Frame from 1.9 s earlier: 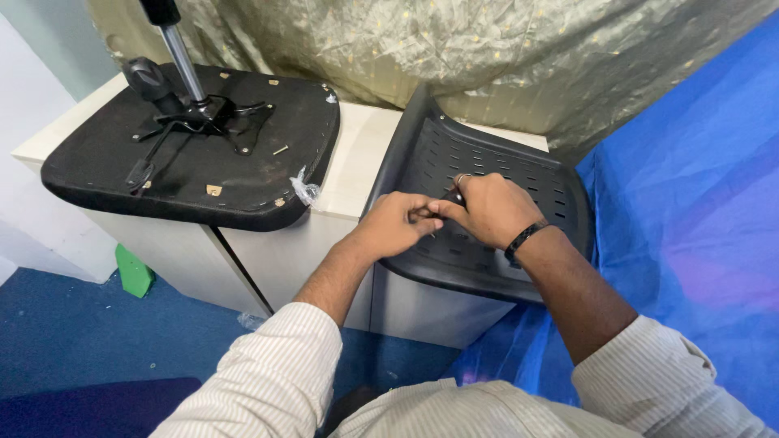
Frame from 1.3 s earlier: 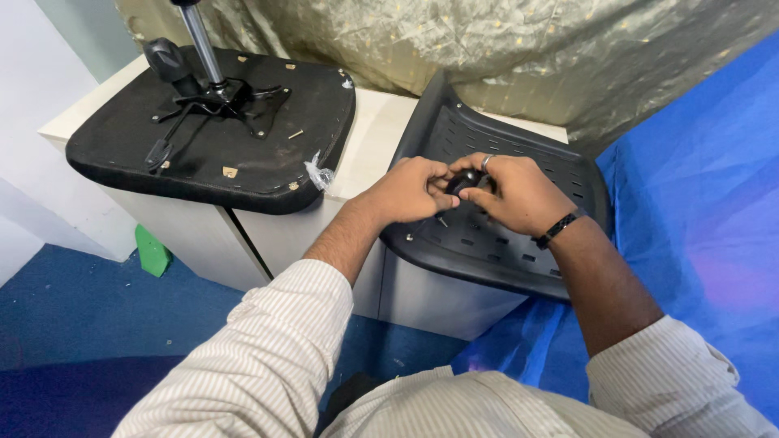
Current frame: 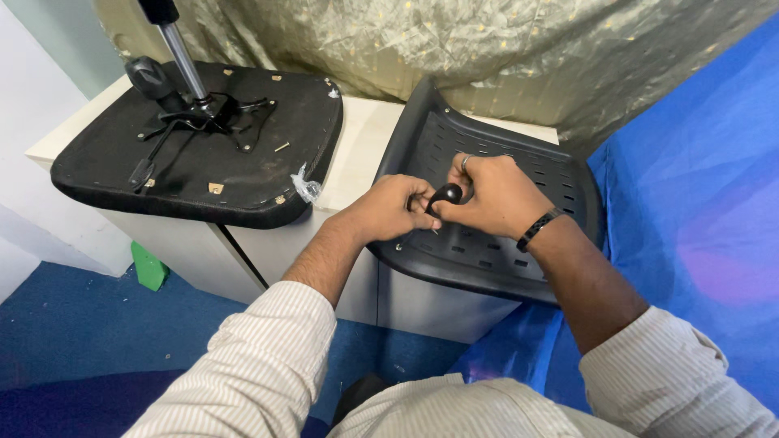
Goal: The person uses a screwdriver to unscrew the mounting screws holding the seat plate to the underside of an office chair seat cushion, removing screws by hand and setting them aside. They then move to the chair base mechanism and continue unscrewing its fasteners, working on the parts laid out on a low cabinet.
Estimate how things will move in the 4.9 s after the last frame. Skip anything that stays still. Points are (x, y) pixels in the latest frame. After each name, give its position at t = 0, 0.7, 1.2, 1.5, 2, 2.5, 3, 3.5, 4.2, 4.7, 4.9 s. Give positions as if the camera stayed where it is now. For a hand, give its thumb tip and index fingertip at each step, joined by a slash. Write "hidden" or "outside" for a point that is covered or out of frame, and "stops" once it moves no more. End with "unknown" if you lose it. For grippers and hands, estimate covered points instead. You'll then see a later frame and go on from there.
black-handled screwdriver: (438, 202) (433, 222) (430, 221) stops
black perforated plastic chair backrest: (489, 198) (474, 206) stops
left hand: (437, 229)/(425, 216) (379, 241)/(386, 250) (383, 246)/(392, 258) (390, 256)/(390, 265) (392, 262)/(390, 267) (392, 265)/(390, 259) (395, 259)/(390, 267) stops
right hand: (443, 208)/(463, 192) (437, 208)/(468, 202) (426, 206)/(445, 201) (438, 224)/(434, 201) (421, 216)/(442, 208) (427, 220)/(436, 197) (428, 229)/(432, 197) (429, 230)/(424, 202) (428, 222)/(432, 194) (426, 214)/(441, 189) (428, 225)/(430, 204)

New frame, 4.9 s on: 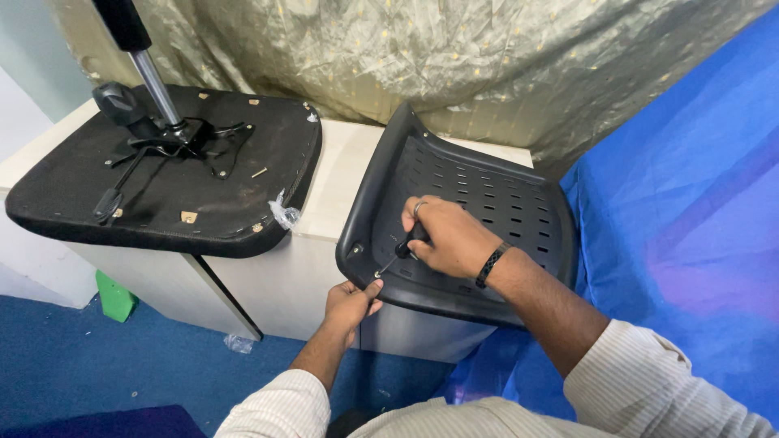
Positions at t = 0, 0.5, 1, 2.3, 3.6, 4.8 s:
right hand: (412, 246)/(412, 226) (405, 236)/(415, 207) (410, 240)/(416, 223) (424, 246)/(418, 224) (414, 240)/(427, 222) (409, 243)/(414, 221)

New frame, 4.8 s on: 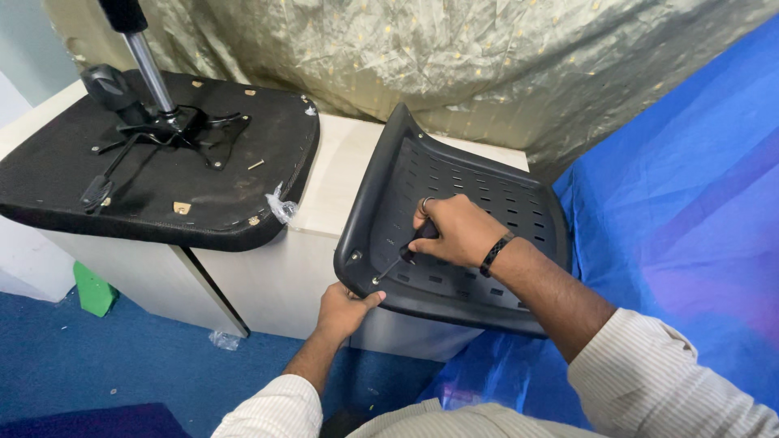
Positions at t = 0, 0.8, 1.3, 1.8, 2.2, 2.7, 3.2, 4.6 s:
black-handled screwdriver: (413, 246) (414, 245) (417, 247) (417, 249) (406, 244) (398, 240) (406, 251) (468, 209)
left hand: (382, 298)/(371, 295) (383, 304)/(372, 297) (384, 302)/(373, 297) (387, 301)/(377, 292) (386, 296)/(378, 305) (386, 301)/(382, 298) (383, 301)/(377, 297) (411, 320)/(405, 331)
right hand: (412, 246)/(418, 223) (421, 252)/(418, 226) (417, 238)/(438, 217) (423, 245)/(433, 232) (410, 246)/(415, 230) (391, 227)/(407, 216) (406, 258)/(416, 236) (473, 194)/(494, 189)

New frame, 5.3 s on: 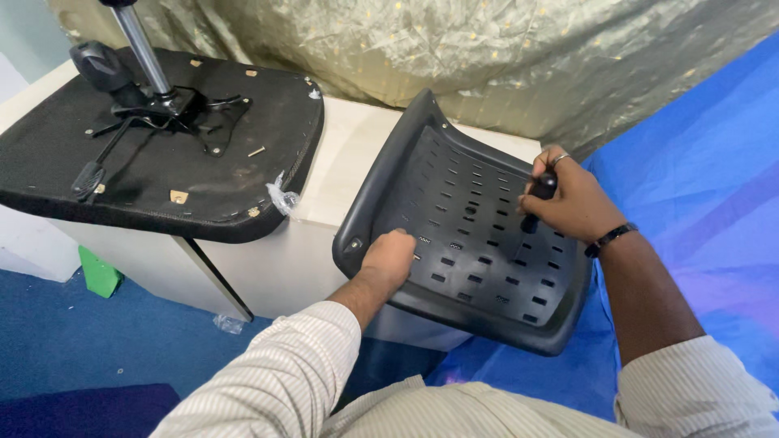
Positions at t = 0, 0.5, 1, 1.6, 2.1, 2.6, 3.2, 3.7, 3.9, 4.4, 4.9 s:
black-handled screwdriver: (534, 212) (506, 205) (423, 229) (399, 237) (384, 231) (387, 227) (392, 240) (399, 242) (407, 235) (432, 242) (442, 210)
small silver screw: (407, 234) (415, 236) (377, 225) (365, 243) hidden hidden (364, 246) (366, 243) (364, 244) (364, 240) (366, 238)
left hand: (401, 264)/(405, 253) (409, 229)/(416, 225) (382, 235)/(366, 191) (359, 261)/(357, 232) (365, 260)/(354, 228) (368, 254)/(358, 232) (359, 253)/(362, 238) (365, 249)/(363, 244) stops
right hand: (523, 200)/(537, 178) (485, 209)/(493, 180) (383, 227)/(391, 231) (377, 250)/(381, 243) (369, 243)/(375, 235) (362, 241)/(375, 236) (361, 252)/(379, 242) (368, 243)/(374, 246) (378, 239)/(387, 221) (427, 225)/(444, 201) (453, 197)/(485, 175)

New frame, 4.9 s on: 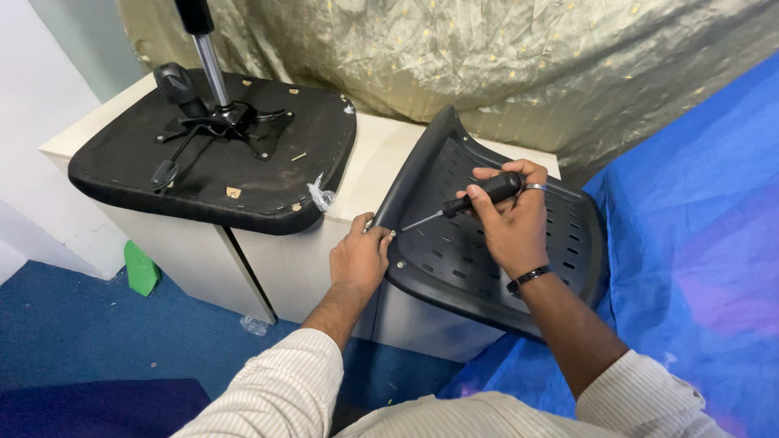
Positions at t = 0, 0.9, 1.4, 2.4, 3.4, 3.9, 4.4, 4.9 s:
black-handled screwdriver: (465, 202) (457, 204) (448, 200) (442, 182) (448, 184) (453, 181) (452, 190) (455, 192)
left hand: (389, 240)/(387, 237) (383, 250)/(389, 230) (383, 256)/(374, 227) (445, 200)/(439, 184) (442, 209)/(429, 195) (443, 207)/(437, 192) (447, 214)/(432, 196) (446, 220)/(437, 196)
right hand: (475, 190)/(504, 171) (463, 199)/(488, 183) (452, 202)/(469, 180) (434, 191)/(444, 164) (444, 191)/(448, 162) (452, 178)/(460, 155) (449, 171)/(482, 172) (449, 186)/(470, 178)

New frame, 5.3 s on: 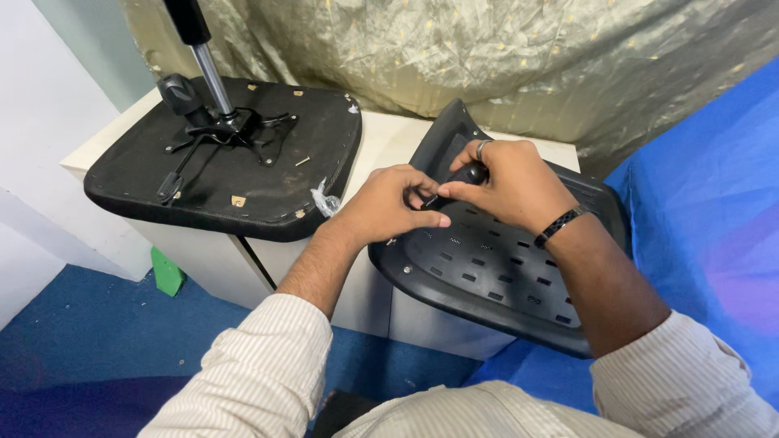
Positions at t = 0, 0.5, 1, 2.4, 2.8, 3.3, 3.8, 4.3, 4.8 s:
black-handled screwdriver: (443, 196) (443, 194) (444, 185) (440, 196) (445, 189) (442, 191) (433, 184) (428, 209) (434, 202)
small silver screw: (391, 242) (390, 244) (390, 243) (390, 244) (386, 244) (385, 246) (385, 241) (373, 239) (366, 244)
left hand: (440, 224)/(434, 196) (437, 222)/(434, 196) (440, 206)/(438, 181) (448, 224)/(433, 194) (436, 206)/(442, 182) (436, 211)/(435, 190) (432, 208)/(433, 186) (440, 205)/(446, 187) (431, 213)/(438, 204)
right hand: (447, 192)/(462, 170) (444, 187)/(458, 170) (453, 188)/(446, 161) (431, 185)/(477, 184) (443, 193)/(446, 169) (440, 199)/(436, 172) (429, 185)/(437, 150) (440, 181)/(451, 170) (446, 182)/(461, 168)

